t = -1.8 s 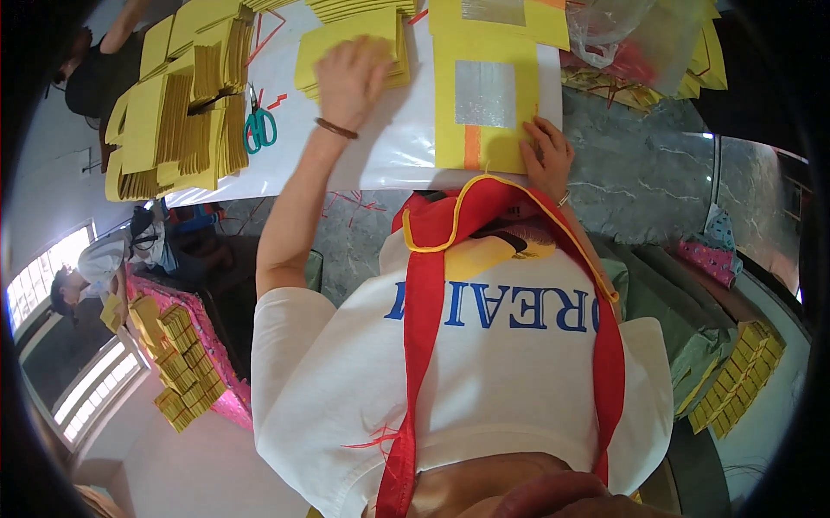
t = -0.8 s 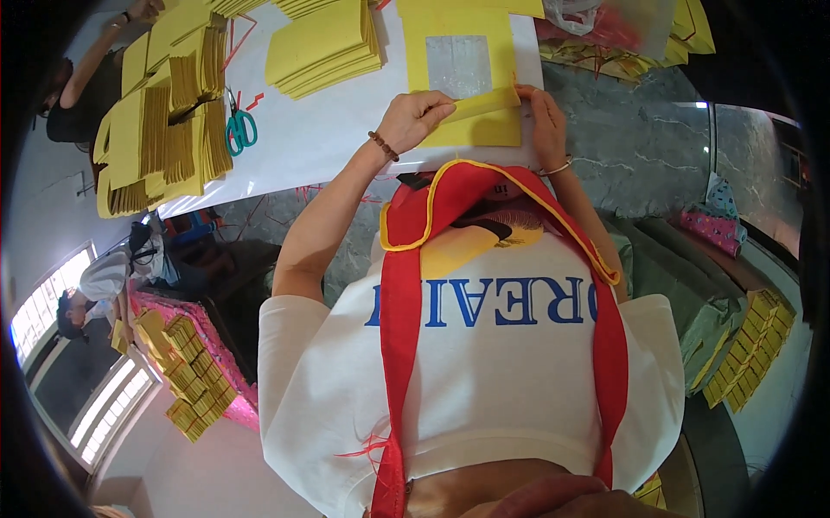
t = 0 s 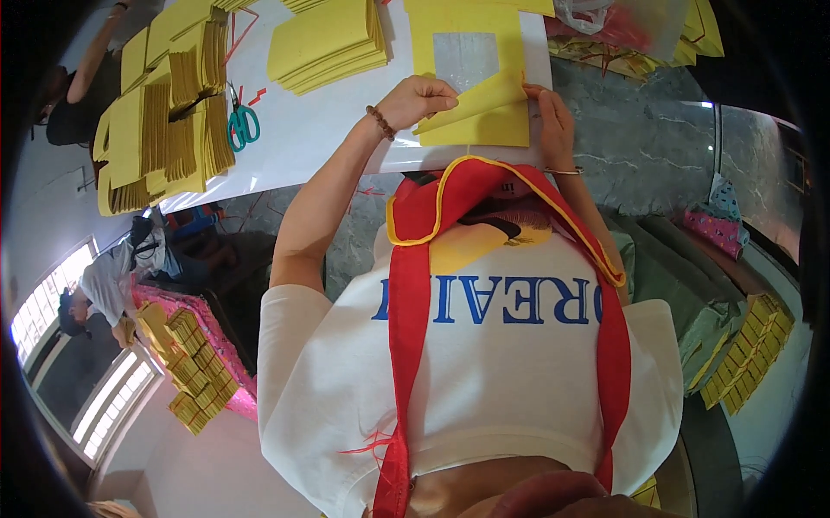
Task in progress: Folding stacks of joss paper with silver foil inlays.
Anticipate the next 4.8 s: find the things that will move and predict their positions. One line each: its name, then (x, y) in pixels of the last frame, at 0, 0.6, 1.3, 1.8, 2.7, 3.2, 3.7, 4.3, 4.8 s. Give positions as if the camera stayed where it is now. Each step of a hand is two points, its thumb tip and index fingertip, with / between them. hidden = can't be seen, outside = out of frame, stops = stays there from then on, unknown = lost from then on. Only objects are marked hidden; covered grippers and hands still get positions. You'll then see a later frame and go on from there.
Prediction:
yellow joss paper sheets with silver foil: (469, 75) (469, 77) (471, 71) (472, 98) (470, 79) (470, 77) (469, 79) (470, 75) (455, 25)
left hand: (455, 104)/(456, 107) (459, 103)/(458, 108) (428, 114)/(446, 87) (431, 133)/(438, 119) (430, 80)/(424, 80) (492, 111)/(491, 73) (492, 114)/(489, 76) (480, 115)/(491, 80) (409, 49)/(440, 10)
right hand: (542, 93)/(526, 90) (526, 106)/(528, 87) (520, 107)/(525, 90) (508, 143)/(504, 123) (497, 82)/(508, 60) (498, 84)/(508, 67) (491, 111)/(503, 73) (504, 113)/(506, 83) (552, 108)/(545, 86)

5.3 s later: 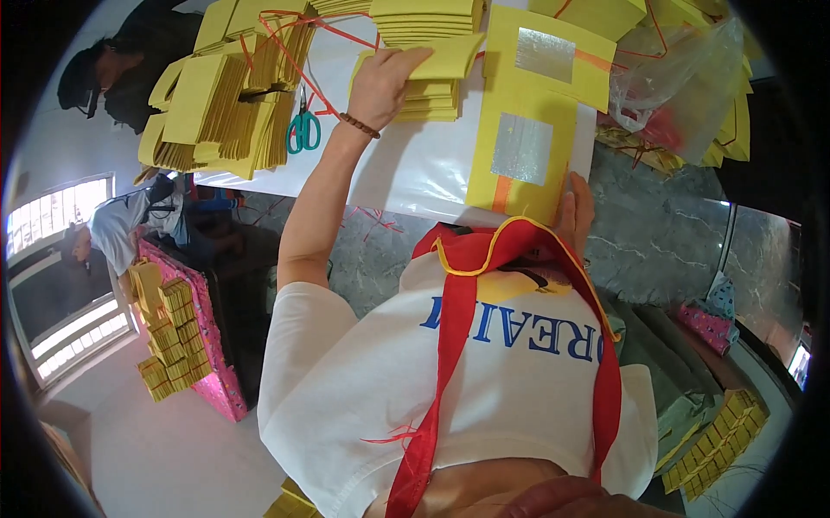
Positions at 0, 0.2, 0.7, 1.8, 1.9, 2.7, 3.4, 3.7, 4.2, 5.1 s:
yellow joss paper sheets with silver foil: (434, 58) (417, 67) (413, 73) (400, 67) stops
left hand: (400, 75)/(422, 48) (391, 86)/(413, 61) (403, 100)/(414, 73) (467, 135)/(469, 109) (483, 168)/(491, 144) (508, 184)/(506, 180) (507, 172)/(504, 175) stops
right hand: (567, 199)/(572, 179) (567, 194)/(569, 176) (567, 196)/(569, 177) (556, 195)/(565, 178) (554, 191)/(564, 173) (572, 180)/(561, 173) (571, 181)/(563, 170) (570, 183)/(563, 171) (571, 183)/(561, 171) (541, 188)/(555, 173)

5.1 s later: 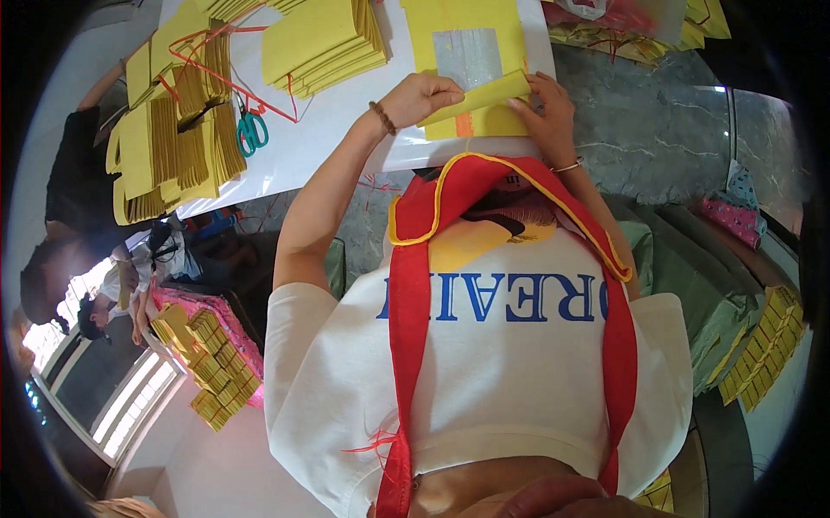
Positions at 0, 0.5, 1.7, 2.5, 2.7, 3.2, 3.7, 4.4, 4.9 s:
yellow joss paper sheets with silver foil: (471, 67) (474, 64) (482, 82) (477, 80) (476, 79) (477, 83) (479, 82) (315, 8) (326, 30)
left hand: (461, 101)/(463, 103) (439, 105)/(449, 75) (444, 86)/(440, 86) (450, 96)/(443, 68) (500, 111)/(504, 71) (500, 113)/(499, 69) (498, 120)/(501, 80) (297, 42)/outside (333, 53)/(328, 26)
right hand: (509, 103)/(519, 82) (519, 102)/(522, 82) (517, 93)/(524, 70) (515, 87)/(525, 66) (514, 87)/(524, 66) (502, 134)/(507, 94) (533, 114)/(528, 86) (539, 106)/(540, 78) (541, 99)/(534, 75)

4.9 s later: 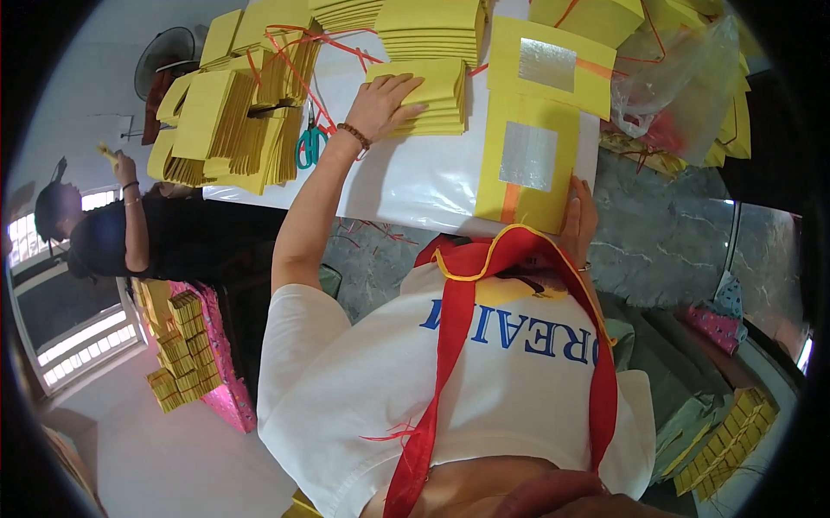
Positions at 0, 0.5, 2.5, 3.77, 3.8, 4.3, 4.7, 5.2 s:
left hand: (415, 106)/(418, 79) (414, 98)/(415, 78) (489, 206)/(507, 198) (502, 222)/(510, 199) (502, 222)/(511, 198) (503, 220)/(508, 196) (510, 220)/(517, 198) (508, 217)/(516, 198)

